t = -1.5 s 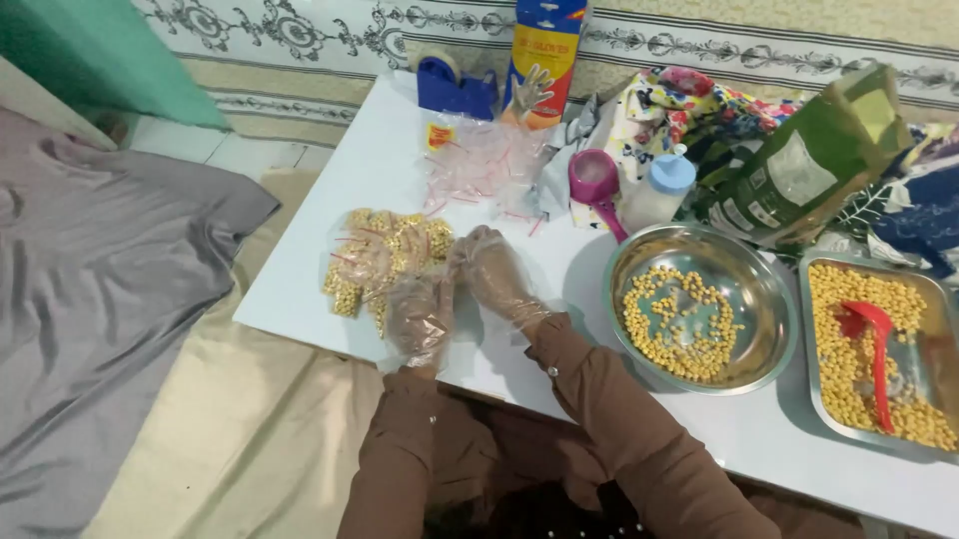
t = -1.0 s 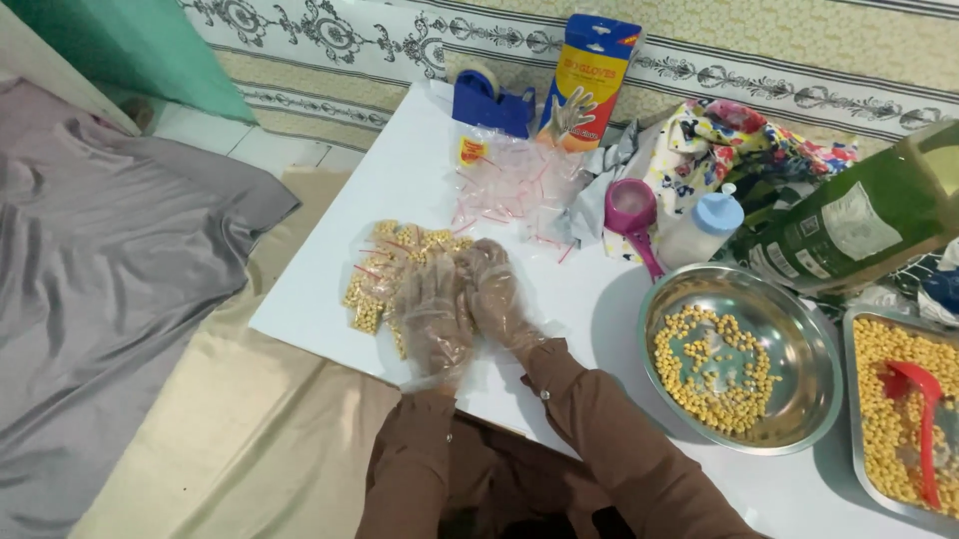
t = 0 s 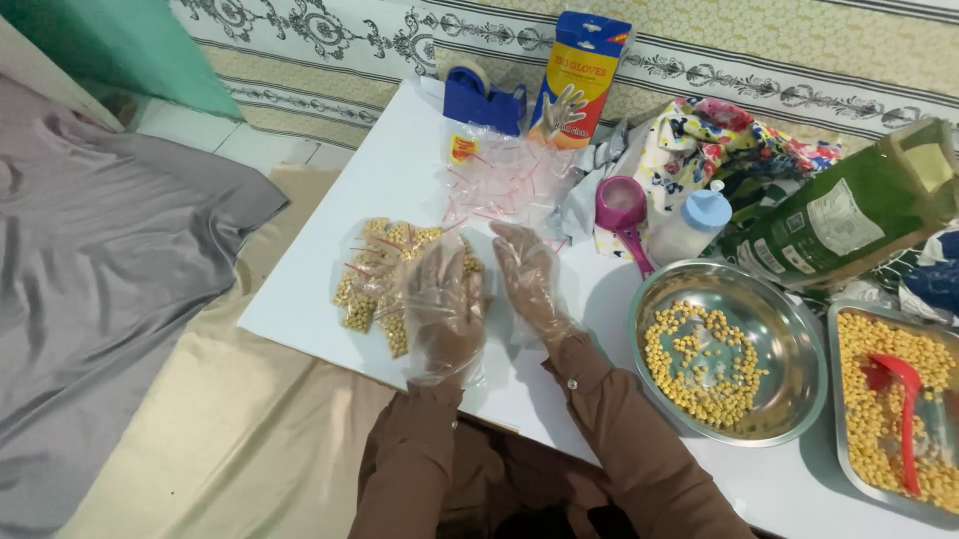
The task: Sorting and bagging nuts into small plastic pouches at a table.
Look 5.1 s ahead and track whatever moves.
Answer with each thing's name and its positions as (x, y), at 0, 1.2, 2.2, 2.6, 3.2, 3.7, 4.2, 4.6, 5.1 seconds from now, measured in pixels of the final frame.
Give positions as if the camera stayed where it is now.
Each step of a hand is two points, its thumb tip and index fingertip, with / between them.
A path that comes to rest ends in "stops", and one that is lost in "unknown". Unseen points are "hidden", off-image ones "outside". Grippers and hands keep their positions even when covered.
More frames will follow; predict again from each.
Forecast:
small clear zip pouch with red seal: hidden (534, 243) (543, 231) (596, 253) (717, 351) (727, 360) (725, 363) (729, 361) (697, 340)
left hand: (482, 280)/(464, 248) (500, 248)/(482, 247) (531, 235)/(534, 228) (592, 251)/(595, 250) (705, 340)/(705, 334) (717, 368)/(719, 325) (729, 370)/(725, 335) (723, 392)/(736, 346) (706, 356)/(703, 324)
right hand: (496, 241)/(496, 229) (575, 246)/(579, 233) (547, 242)/(561, 220) (607, 248)/(615, 223) (747, 353)/(741, 347) (750, 369)/(747, 363) (741, 353)/(724, 366) (730, 364)/(729, 381) (758, 340)/(751, 351)

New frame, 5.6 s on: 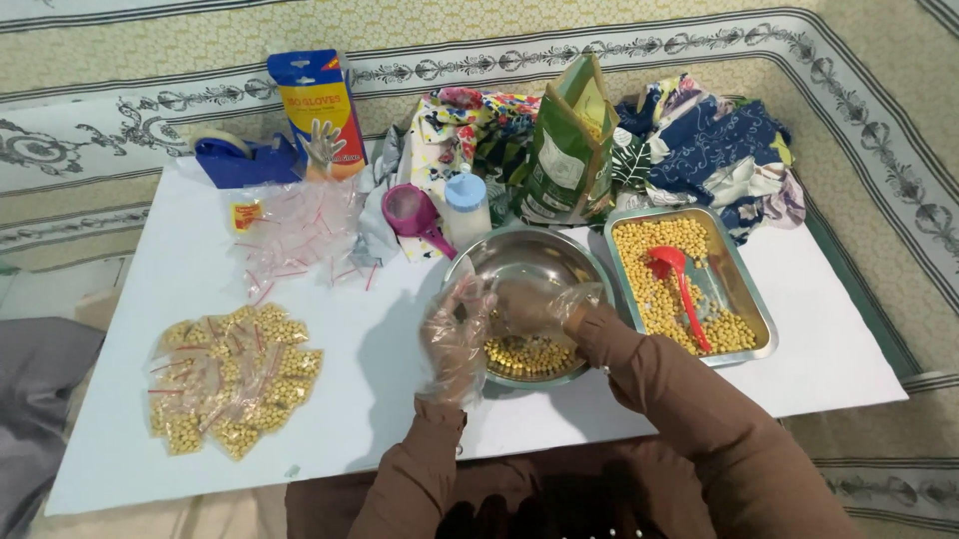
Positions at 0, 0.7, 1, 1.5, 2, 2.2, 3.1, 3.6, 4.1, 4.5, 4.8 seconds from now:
small clear zip pouch with red seal: (478, 299) (495, 306) (498, 308) (507, 303) (507, 303) (507, 304) (516, 302) (511, 301) (496, 296) stops
left hand: (496, 299)/(470, 275) (520, 307)/(502, 279) (524, 313)/(506, 281) (523, 310)/(515, 293) (522, 307)/(513, 299) (522, 306)/(516, 298) (525, 300)/(528, 285) (522, 314)/(521, 287) (521, 304)/(506, 284) (523, 303)/(499, 283) (511, 301)/(495, 278)
right hand: (493, 334)/(493, 311) (536, 359)/(554, 336) (524, 348)/(536, 342) (536, 291)/(528, 289) (520, 297)/(511, 290) (518, 295)/(506, 288) (527, 289)/(533, 289) (525, 288)/(532, 289) (534, 271)/(526, 266) (536, 349)/(539, 323) (538, 337)/(528, 334)

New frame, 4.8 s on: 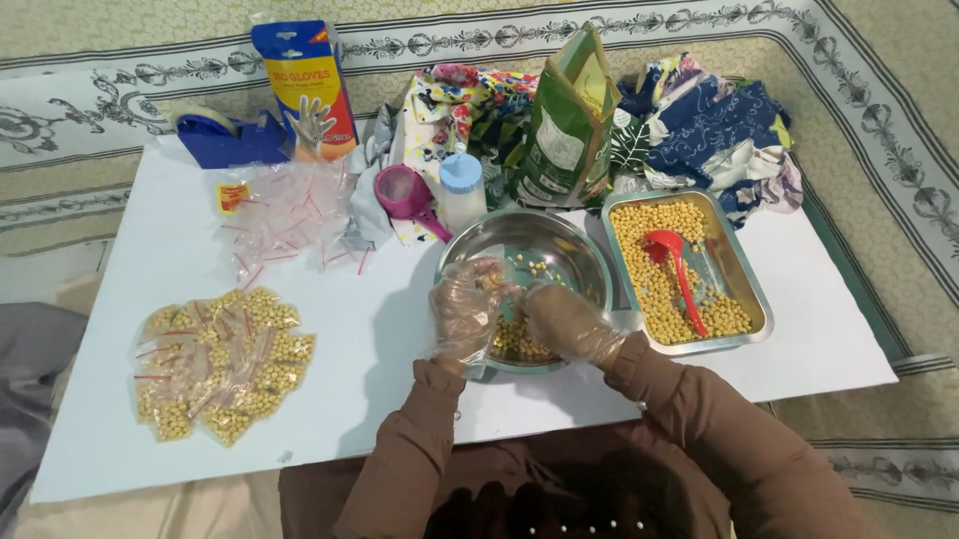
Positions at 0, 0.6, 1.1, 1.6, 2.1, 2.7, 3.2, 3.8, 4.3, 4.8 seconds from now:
small clear zip pouch with red seal: (487, 279) (495, 281) (498, 283) (503, 283) (493, 278) (500, 280) (484, 280) (489, 279) (505, 285) (508, 286)
left hand: (507, 284)/(491, 260) (514, 271)/(509, 270) (527, 290)/(505, 272) (528, 295)/(504, 274) (517, 278)/(502, 267) (532, 284)/(503, 271) (507, 272)/(495, 261) (515, 273)/(507, 266) (516, 290)/(514, 280) (522, 302)/(519, 296)
right hand: (535, 320)/(525, 317) (534, 268)/(524, 263) (512, 271)/(505, 263) (511, 269)/(496, 261) (512, 278)/(510, 273) (526, 261)/(512, 260) (540, 291)/(532, 275) (519, 332)/(524, 314) (533, 267)/(521, 263) (517, 279)/(502, 275)

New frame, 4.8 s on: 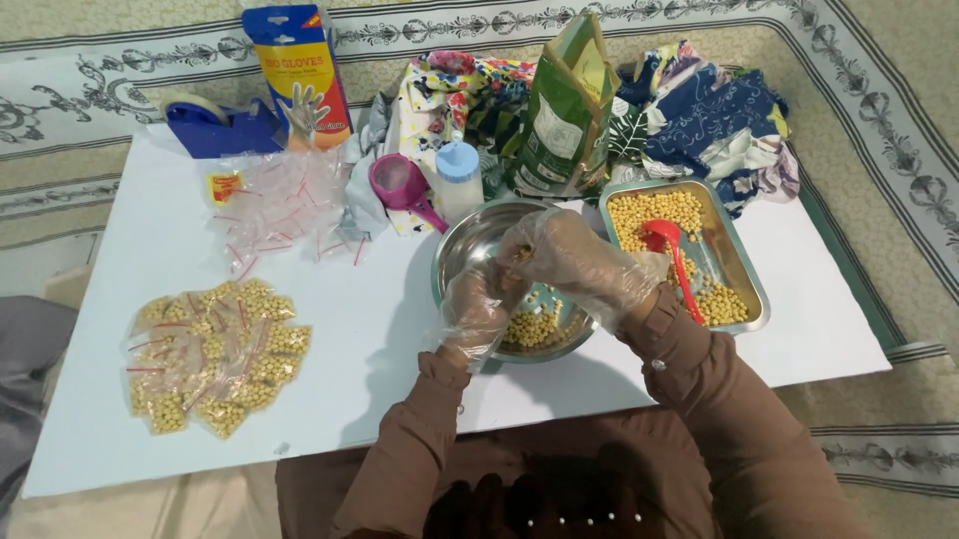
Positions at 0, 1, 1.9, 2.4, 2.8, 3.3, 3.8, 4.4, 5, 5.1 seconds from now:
small clear zip pouch with red seal: (506, 273) (503, 273) (510, 273) (516, 280) (515, 282) (517, 286) (509, 278) (506, 279) (476, 284) (457, 286)
left hand: (521, 289)/(518, 283) (515, 277)/(507, 267) (526, 266)/(512, 272) (522, 265)/(520, 264) (514, 271)/(513, 275) (515, 266)/(518, 280) (505, 260)/(494, 263) (498, 265)/(494, 266) (464, 273)/(462, 271) (446, 280)/(440, 278)
right hand: (517, 264)/(501, 261) (521, 269)/(510, 263) (526, 271)/(527, 266) (526, 277)/(529, 267) (523, 280)/(521, 267) (526, 278)/(524, 270) (525, 263)/(522, 253) (530, 262)/(528, 253) (479, 264)/(484, 264) (450, 271)/(454, 270)

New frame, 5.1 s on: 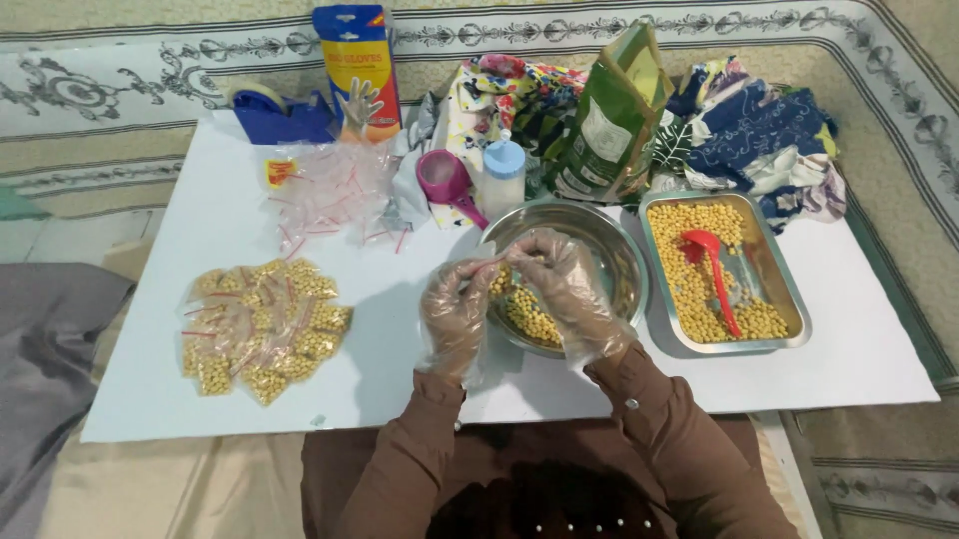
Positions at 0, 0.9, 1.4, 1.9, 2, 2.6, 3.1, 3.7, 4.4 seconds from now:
small clear zip pouch with red seal: (499, 277) (341, 305) (318, 300) (321, 300) (333, 299) (327, 305) stops
empty clear zip pouch with red seal: hidden hidden hidden hidden hidden (380, 228) (375, 229) (373, 241) (541, 266)
left hand: (494, 267)/(488, 265) (317, 293)/(306, 298) (312, 309)/(290, 289) (302, 302)/(277, 276) (302, 293)/(278, 266) (366, 242)/(353, 223) (367, 240)/(359, 217) (355, 239)/(348, 222) (533, 265)/(529, 238)
right hand: (500, 257)/(504, 257) (310, 280)/(318, 274) (280, 293)/(274, 255) (290, 289)/(276, 263) (306, 275)/(291, 248) (389, 241)/(394, 215) (381, 235)/(382, 218) (378, 232)/(379, 229) (550, 247)/(546, 247)

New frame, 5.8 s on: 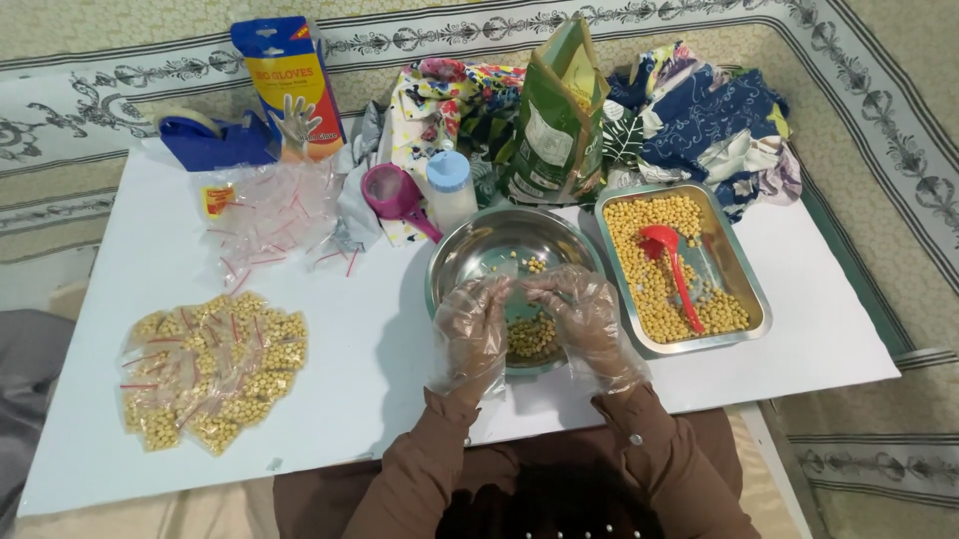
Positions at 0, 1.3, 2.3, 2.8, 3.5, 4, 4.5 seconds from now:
left hand: (507, 287)/(505, 279) (495, 284)/(499, 286) (506, 293)/(503, 288) (513, 293)/(500, 279) (515, 292)/(507, 292) (506, 295)/(510, 297) (491, 282)/(482, 289)
right hand: (530, 286)/(522, 289) (535, 292)/(524, 288) (518, 302)/(514, 305) (527, 288)/(524, 286) (516, 298)/(518, 297) (512, 299)/(516, 295) (524, 293)/(526, 294)

